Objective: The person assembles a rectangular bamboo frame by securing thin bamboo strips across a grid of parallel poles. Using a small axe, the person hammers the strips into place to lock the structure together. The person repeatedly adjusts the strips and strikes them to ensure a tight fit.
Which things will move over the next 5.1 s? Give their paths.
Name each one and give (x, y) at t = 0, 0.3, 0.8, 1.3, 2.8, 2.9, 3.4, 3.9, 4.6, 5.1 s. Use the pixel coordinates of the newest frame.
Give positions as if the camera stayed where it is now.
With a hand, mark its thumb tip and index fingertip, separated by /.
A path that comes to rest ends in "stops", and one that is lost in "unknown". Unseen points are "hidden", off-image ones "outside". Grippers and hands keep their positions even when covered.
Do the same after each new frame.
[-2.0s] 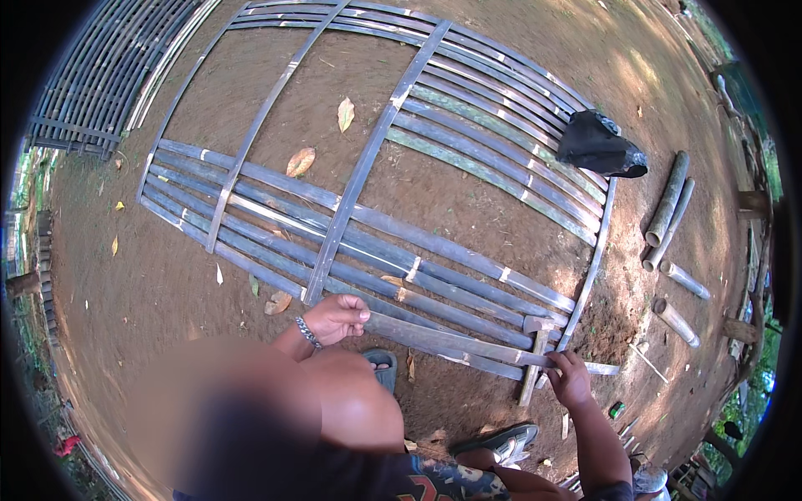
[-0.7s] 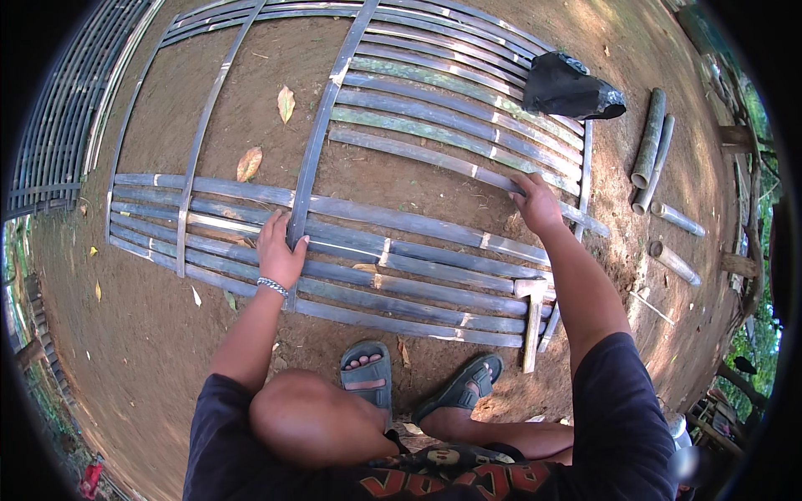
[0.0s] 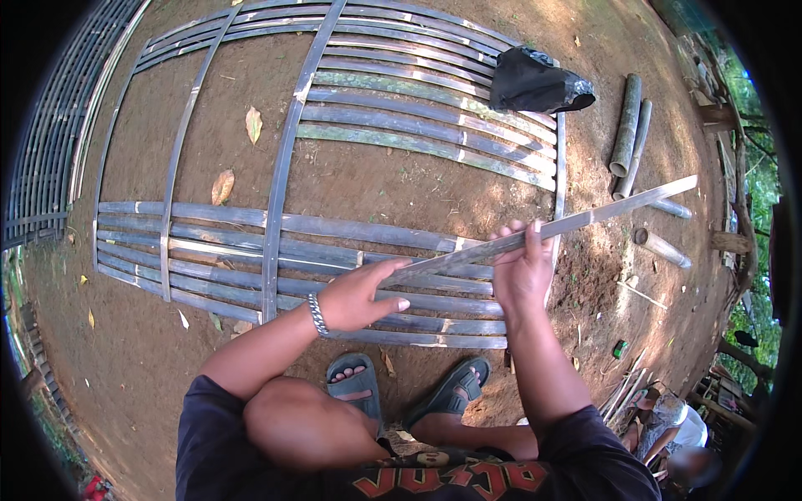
short bamboo strip: (541, 232) (481, 257) (470, 255) (445, 177) (432, 169) (432, 168) (432, 168) stops
left hand: (398, 302)/(403, 263) (361, 301)/(365, 278) (349, 258)/(353, 218) (303, 265)/(264, 218) (279, 156)/(268, 138) stops
right hand: (533, 222)/(530, 219) (500, 278)/(530, 265) (523, 280)/(522, 260) (501, 204)/(497, 184) (480, 190)/(482, 175) (478, 188)/(480, 174) (500, 194)/(498, 178) (546, 204)/(534, 193) (547, 204)/(538, 190) (545, 209)/(564, 199)

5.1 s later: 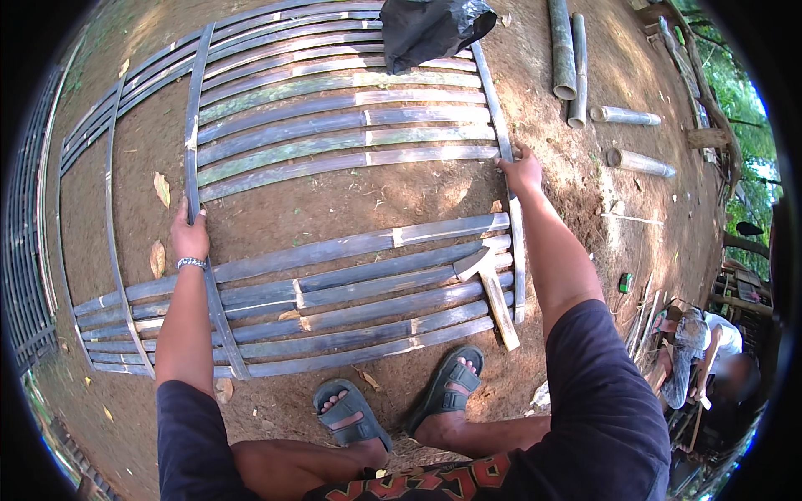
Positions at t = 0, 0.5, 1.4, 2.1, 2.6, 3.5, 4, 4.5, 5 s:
left hand: (201, 210)/(185, 197) (201, 208)/(190, 195) (205, 209)/(194, 193) (202, 210)/(191, 198) (201, 214)/(190, 202) (209, 208)/(197, 198) (208, 206)/(198, 196) (208, 207)/(201, 197) (189, 212)/(170, 223)
right hand: (497, 162)/(516, 144) (500, 155)/(511, 146) (507, 152)/(517, 145) (504, 156)/(514, 149) (502, 154)/(514, 147) (391, 172)/(385, 151) (384, 166)/(380, 149) (386, 167)/(382, 150) (392, 169)/(385, 152)

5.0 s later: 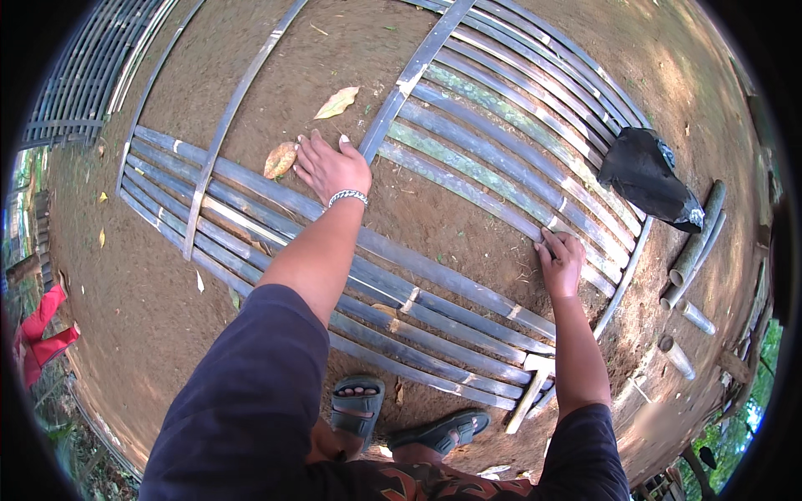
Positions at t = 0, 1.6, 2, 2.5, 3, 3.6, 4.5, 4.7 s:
left hand: (342, 140)/(312, 133) (346, 148)/(325, 133) (357, 148)/(336, 133) (354, 145)/(334, 131) (343, 139)/(320, 128) (344, 138)/(328, 126) (369, 159)/(366, 154) (370, 159)/(369, 149)
right hand: (538, 248)/(544, 233) (635, 186)/(637, 190) (656, 201)/(657, 196) (660, 206)/(663, 203) (609, 249)/(619, 237) (407, 163)/(416, 151) (418, 159)/(428, 141) (417, 184)/(424, 169)

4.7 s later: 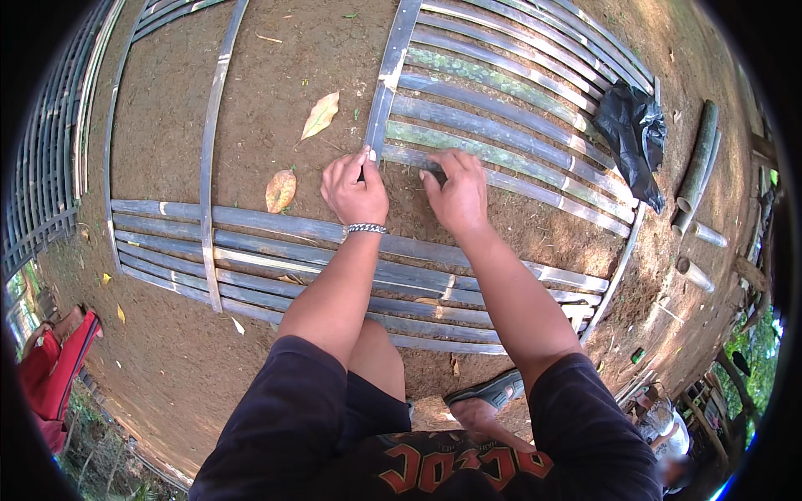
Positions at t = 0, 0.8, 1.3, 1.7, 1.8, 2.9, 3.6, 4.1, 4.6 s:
right hand: (427, 175)/(430, 159) (471, 342)/(478, 330) (468, 364)/(476, 351) (481, 327)/(489, 317) (485, 296)/(494, 284) (506, 189)/(501, 172) (501, 188)/(496, 168) (559, 331)/(583, 321) (554, 347)/(569, 341)

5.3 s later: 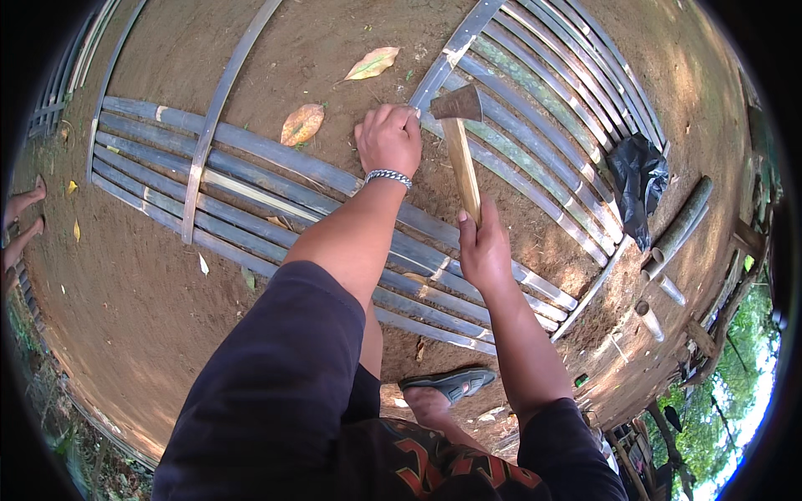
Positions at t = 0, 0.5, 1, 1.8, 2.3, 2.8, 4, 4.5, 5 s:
small wooden-handled axe: (461, 153) (428, 139) (435, 130) (467, 126) (448, 125) (468, 101) (436, 131) (460, 138) (444, 135)
left hand: (413, 115)/(411, 114) (412, 117)/(412, 116) (413, 118)/(413, 118) (412, 118)/(411, 117) (388, 122)/(384, 103) (368, 116)/(347, 98) (377, 113)/(352, 94) (377, 116)/(353, 96) unknown
right hand: (465, 215)/(475, 193) (453, 201)/(467, 173) (455, 201)/(470, 169) (469, 193)/(488, 170) (454, 198)/(467, 168) (459, 171)/(479, 144) (466, 193)/(479, 162) (461, 196)/(471, 166) (465, 196)/(471, 173)

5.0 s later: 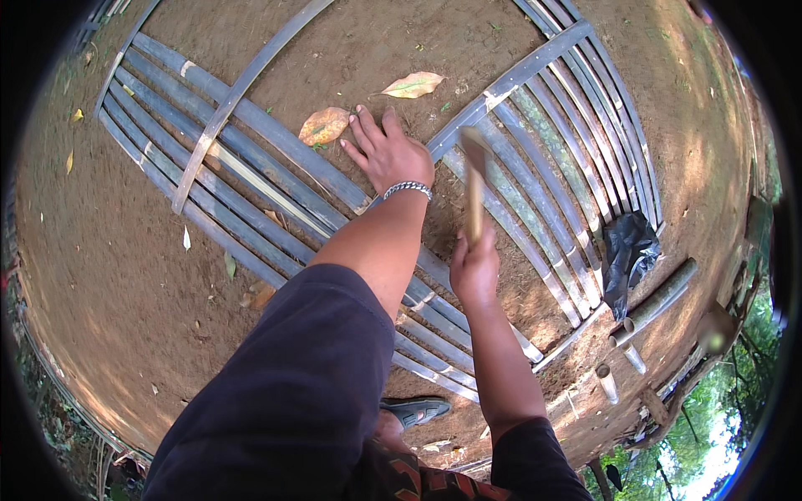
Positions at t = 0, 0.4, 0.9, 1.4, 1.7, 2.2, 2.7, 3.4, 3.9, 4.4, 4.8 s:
small wooden-handled axe: (475, 184) (485, 270) (491, 412) (426, 442) (427, 434) (400, 443) (411, 439) (464, 424) (579, 354) (575, 344) (575, 345)
black plastic bag: (629, 256) (629, 256) (629, 256) (629, 256) (615, 238) (604, 205) (604, 201) (628, 268) stops
right hand: (463, 237)/(475, 217) (460, 308)/(478, 291) (473, 434)/(486, 425) (401, 450)/(412, 448) (405, 446)/(414, 442) (379, 455)/(389, 451) (390, 452)/(399, 449) (442, 437)/(446, 432) (562, 350)/(561, 346) (561, 338)/(559, 337) (562, 338)/(561, 337)

